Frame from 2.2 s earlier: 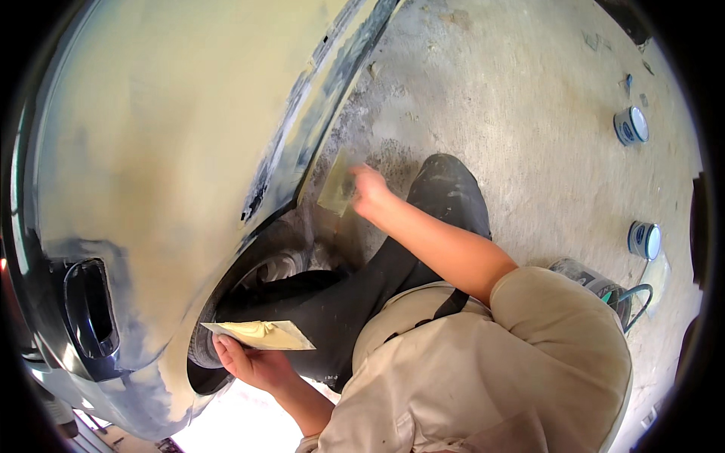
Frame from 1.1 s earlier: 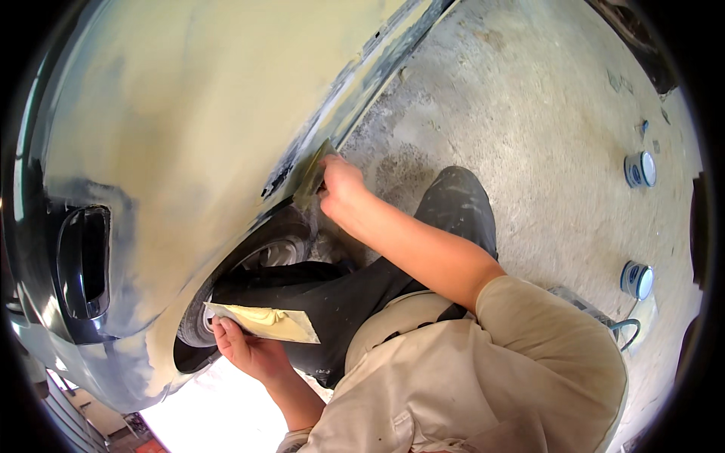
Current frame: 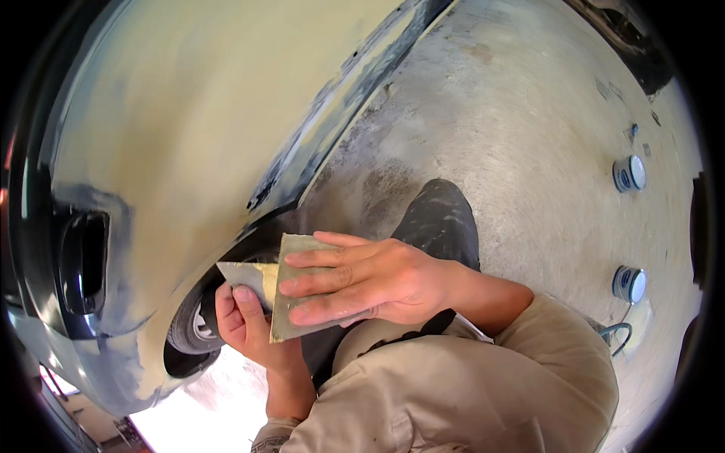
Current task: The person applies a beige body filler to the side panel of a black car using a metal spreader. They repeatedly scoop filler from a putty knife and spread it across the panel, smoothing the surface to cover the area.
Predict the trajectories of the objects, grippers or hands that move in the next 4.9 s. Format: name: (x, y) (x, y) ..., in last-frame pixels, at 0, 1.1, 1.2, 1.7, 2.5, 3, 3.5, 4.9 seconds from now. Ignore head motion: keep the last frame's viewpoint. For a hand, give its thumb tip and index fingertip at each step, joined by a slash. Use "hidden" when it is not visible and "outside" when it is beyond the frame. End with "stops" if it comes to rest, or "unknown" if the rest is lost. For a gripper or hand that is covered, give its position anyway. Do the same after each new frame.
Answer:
metal spreader: (317, 287) (402, 159) (391, 161) (395, 151) (430, 14) (426, 9) (426, 7) (378, 60)
wide putty knife loaded with beige filler: (258, 281) (268, 184) (267, 182) (216, 211) (266, 273) (277, 266) (284, 265) (289, 275)
left hand: (237, 289)/(248, 280) (199, 247)/(210, 238) (202, 247)/(211, 235) (185, 259)/(154, 259) (242, 277)/(233, 260) (248, 257)/(243, 246) (251, 249)/(255, 246) (269, 266)/(258, 251)
right hand: (347, 324)/(305, 315) (416, 192)/(401, 163) (407, 199)/(388, 177) (415, 158)/(405, 133) (433, 24)/(431, 10) (425, 20)/(430, 5) (424, 18)/(430, 4) (373, 74)/(381, 52)

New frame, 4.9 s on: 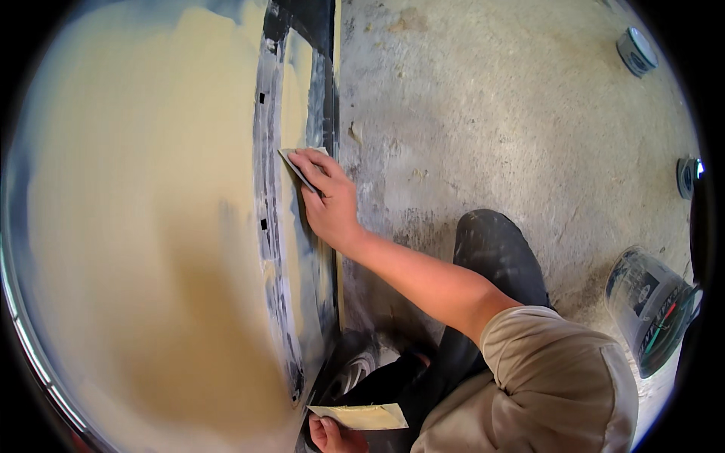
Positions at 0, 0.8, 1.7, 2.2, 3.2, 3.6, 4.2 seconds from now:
metal spreader: (302, 168) (307, 247) outside (419, 362) (428, 153) (315, 41) (298, 89)
wide putty knife loaded with beige filler: (360, 417) (359, 428) outside outside (361, 437) (348, 427) (348, 426)
left hand: (340, 419)/(325, 411) (326, 432)/(327, 422) outside outside (319, 434)/(328, 420) (312, 421)/(313, 408) (311, 420)/(311, 409)
right hand: (311, 185)/(296, 157) (315, 265)/(298, 243) outside (421, 350)/(398, 331) (448, 127)/(444, 117) (328, 49)/(314, 33) (318, 96)/(295, 82)

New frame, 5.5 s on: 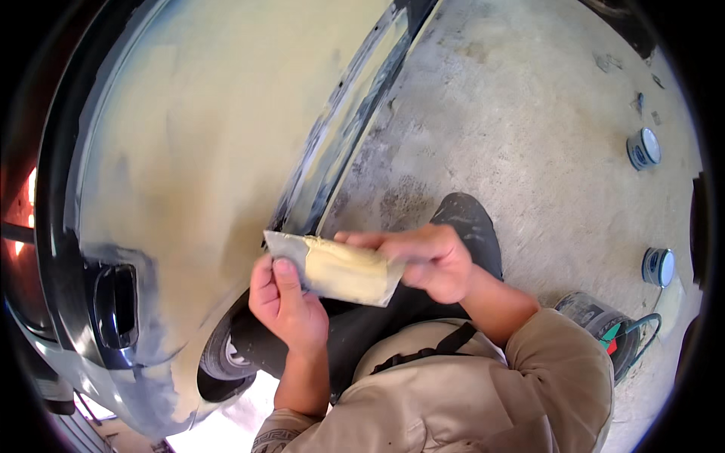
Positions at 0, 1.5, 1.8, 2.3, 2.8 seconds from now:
metal spreader: (391, 260) (399, 50) (399, 62) (401, 60) (390, 69)
wide putty knife loaded with beige filler: (334, 268) (374, 244) (378, 240) stops
left hand: (275, 265)/(283, 251) (345, 226)/(348, 231) (350, 222)/(352, 228) stops
right hand: (406, 273)/(371, 260) (394, 69)/(392, 48) (397, 81)/(390, 61) (402, 77)/(386, 68) (390, 84)/(378, 74)

